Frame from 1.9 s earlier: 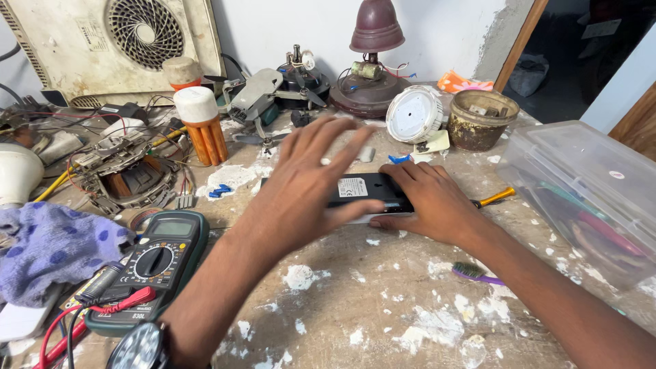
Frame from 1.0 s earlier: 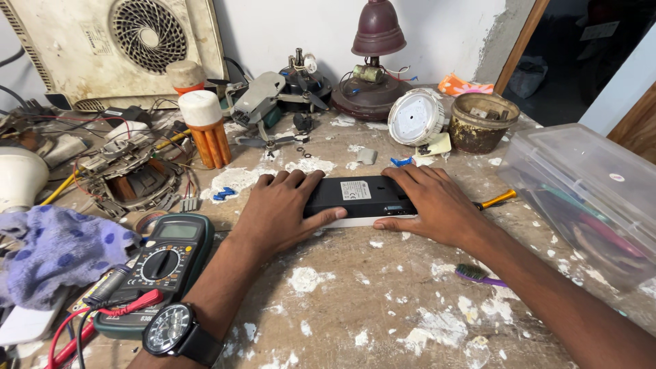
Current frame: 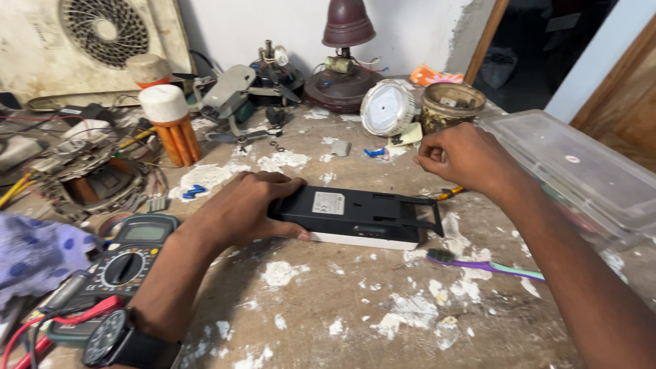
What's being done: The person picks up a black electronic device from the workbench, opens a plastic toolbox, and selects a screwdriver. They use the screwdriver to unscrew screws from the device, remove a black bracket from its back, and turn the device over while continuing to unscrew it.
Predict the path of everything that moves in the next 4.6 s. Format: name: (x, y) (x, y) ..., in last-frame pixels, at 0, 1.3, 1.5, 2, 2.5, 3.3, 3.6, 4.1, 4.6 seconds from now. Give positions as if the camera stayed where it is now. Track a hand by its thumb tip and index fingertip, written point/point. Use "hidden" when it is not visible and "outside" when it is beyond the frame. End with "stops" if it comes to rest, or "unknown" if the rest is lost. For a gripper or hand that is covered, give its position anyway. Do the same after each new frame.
black rectangular electronic device: (326, 211) (312, 192) stops
clear plastic toolbox with hinged lid: (566, 179) (573, 185) (582, 187) (601, 191) (548, 174) (285, 323) (264, 350) (268, 328) (272, 332)
left hand: (306, 241)/(299, 185) (328, 227)/(319, 171) (325, 225)/(319, 173) (323, 222)/(319, 172) (300, 188)/(315, 167) (195, 313)/(197, 175) outside/(172, 209) outside/(181, 218) outside/(184, 221)
right hand: (422, 163)/(424, 157) (543, 196)/(567, 137) (544, 191)/(569, 134) (557, 191)/(591, 137) (532, 205)/(549, 115) (338, 357)/(310, 215) outside/(275, 251) outside/(321, 225) outside/(364, 300)

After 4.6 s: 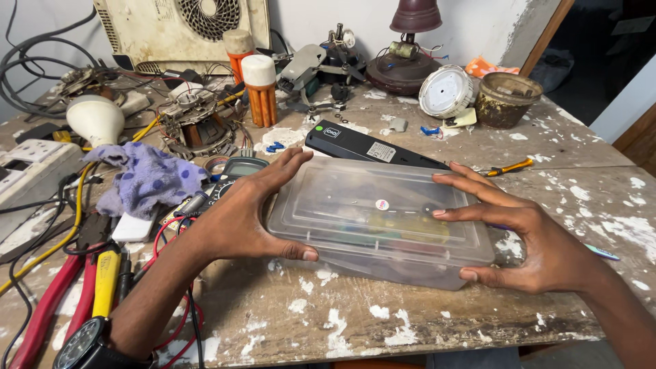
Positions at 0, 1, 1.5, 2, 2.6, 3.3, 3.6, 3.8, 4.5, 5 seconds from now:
large yellow-handled screwdriver: hidden (391, 226) (391, 226) (391, 226) (391, 226) (394, 197) (435, 128) (455, 115) (501, 121) (596, 128)
left hand: (310, 261)/(303, 150) (294, 150)/(298, 139) (303, 137)/(307, 143) (297, 147)/(298, 171) (317, 146)/(309, 154) (326, 143)/(320, 149) (334, 155)/(345, 125) (351, 171)/(359, 131) (359, 196)/(366, 186) (349, 204)/(357, 190)
right hand: (463, 282)/(436, 223) (495, 168)/(491, 128) (466, 136)/(478, 109) (457, 150)/(450, 147) (426, 228)/(426, 204) (421, 199)/(404, 181) (478, 98)/(461, 100) (498, 86)/(474, 94) (567, 69)/(526, 81) (621, 67)/(593, 80)

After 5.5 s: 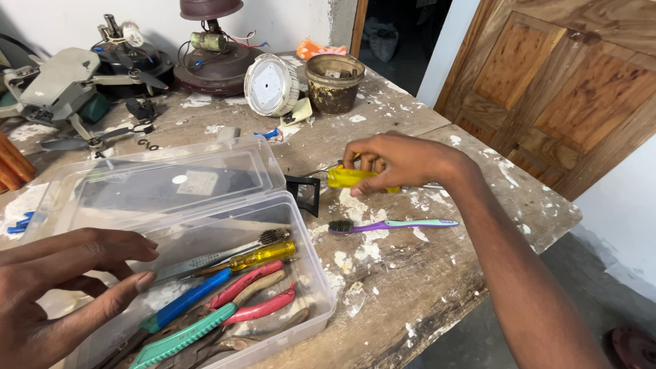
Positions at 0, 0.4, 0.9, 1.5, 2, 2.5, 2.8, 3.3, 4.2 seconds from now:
large yellow-handled screwdriver: (377, 181) (376, 198) (367, 204) (348, 215) stops
slim yellow tester screwdriver: (246, 260) (246, 260) (246, 260) (229, 265) (227, 265) (154, 224) (167, 173) (345, 140) (357, 209)
left hand: (147, 283)/(149, 264) (138, 279)/(148, 262) (128, 287)/(130, 263) (116, 292)/(131, 272) (122, 306)/(132, 274) (61, 240)/(100, 238) (72, 246)/(113, 253) (127, 295)/(135, 274) (147, 304)/(149, 288)
right hand: (354, 195)/(350, 174) (363, 213)/(362, 191) (244, 240)/(242, 224) (256, 260)/(262, 250) (231, 296)/(237, 267) (193, 220)/(187, 217) (228, 155)/(225, 163) (332, 87)/(327, 125) (359, 221)/(354, 196)

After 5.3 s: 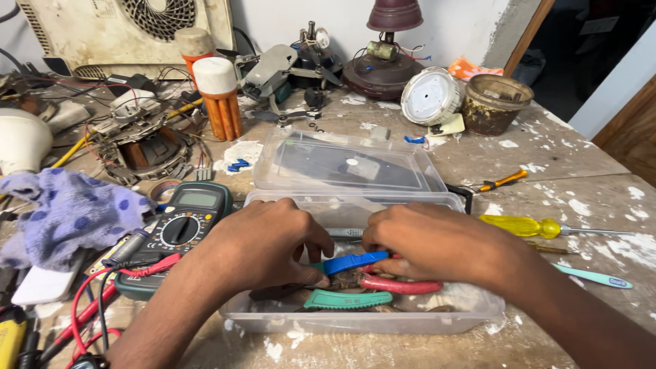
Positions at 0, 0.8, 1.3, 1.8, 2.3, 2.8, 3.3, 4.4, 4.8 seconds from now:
cutting pliers with blue and green handles: (326, 281) (333, 235) (373, 175) (400, 149) (476, 111) (558, 194) (582, 203) (560, 205) (560, 205)
red-handled long-nose pliers: (371, 282) (371, 282) (371, 282) (371, 282) (371, 282) (371, 282) (371, 282) (371, 282) (358, 265)
left hand: (316, 285)/(328, 253) (332, 228)/(336, 217) (254, 142)/(276, 97) (331, 221)/(335, 166) (337, 240)/(341, 193) (338, 250)/(343, 201) (332, 254)/(332, 227) (312, 296)/(315, 272) (306, 275)/(305, 260)
right hand: (381, 270)/(373, 254) (377, 263)/(358, 190) (407, 194)/(432, 168) (404, 189)/(446, 124) (452, 166)/(543, 67) (586, 249)/(582, 159) (611, 247)/(605, 177) (440, 272)/(444, 250) (400, 296)/(388, 264)

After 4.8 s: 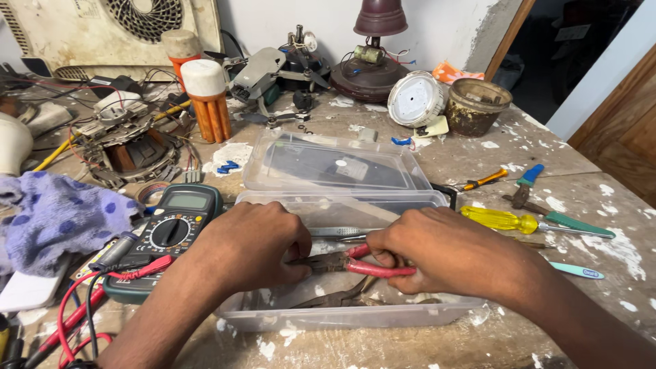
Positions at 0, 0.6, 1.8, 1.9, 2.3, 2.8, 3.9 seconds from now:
red-handled long-nose pliers: (348, 262) (345, 248) (347, 263) stops
left hand: (298, 274)/(296, 259) (288, 261)/(291, 257) (296, 286)/(293, 269) (297, 287)/(299, 269) (307, 280)/(305, 262) (259, 156)/(238, 165) (194, 139)/(246, 156)
right hand: (390, 291)/(378, 261) (381, 238)/(377, 222) (393, 235)/(377, 224) (386, 236)/(374, 226) (414, 184)/(405, 173) (428, 177)/(430, 173) (463, 170)/(452, 185)

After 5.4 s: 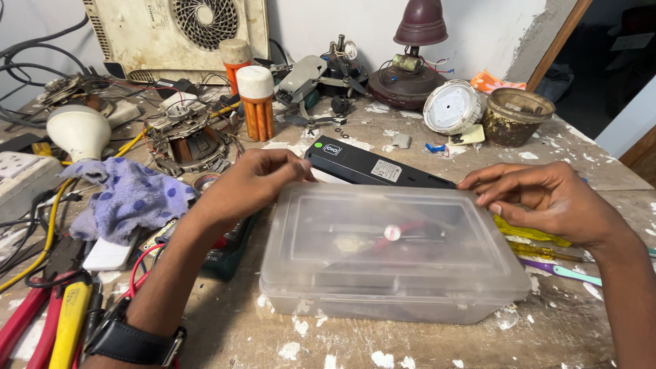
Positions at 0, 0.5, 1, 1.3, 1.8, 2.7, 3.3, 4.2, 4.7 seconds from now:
clear plastic toolbox with hinged lid: (392, 251) (389, 254) (386, 256) (387, 255) (389, 252) outside outside outside outside
cutting pliers with blue and green handles: (569, 206) (569, 206) (569, 206) (569, 206) (569, 206) (585, 211) (590, 212) (569, 216) (562, 215)
left hand: (301, 169)/(305, 184) (311, 187)/(307, 183) (303, 325)/(349, 231) (322, 317)/(339, 228) (323, 311)/(314, 209) (587, 164)/(571, 86) (631, 253)/(574, 217) (561, 223)/(580, 204) (563, 207)/(598, 204)
right hand: (494, 210)/(478, 201) (508, 270)/(466, 223) (453, 339)/(424, 255) (452, 328)/(426, 256) (463, 322)/(443, 229) outside outside outside outside

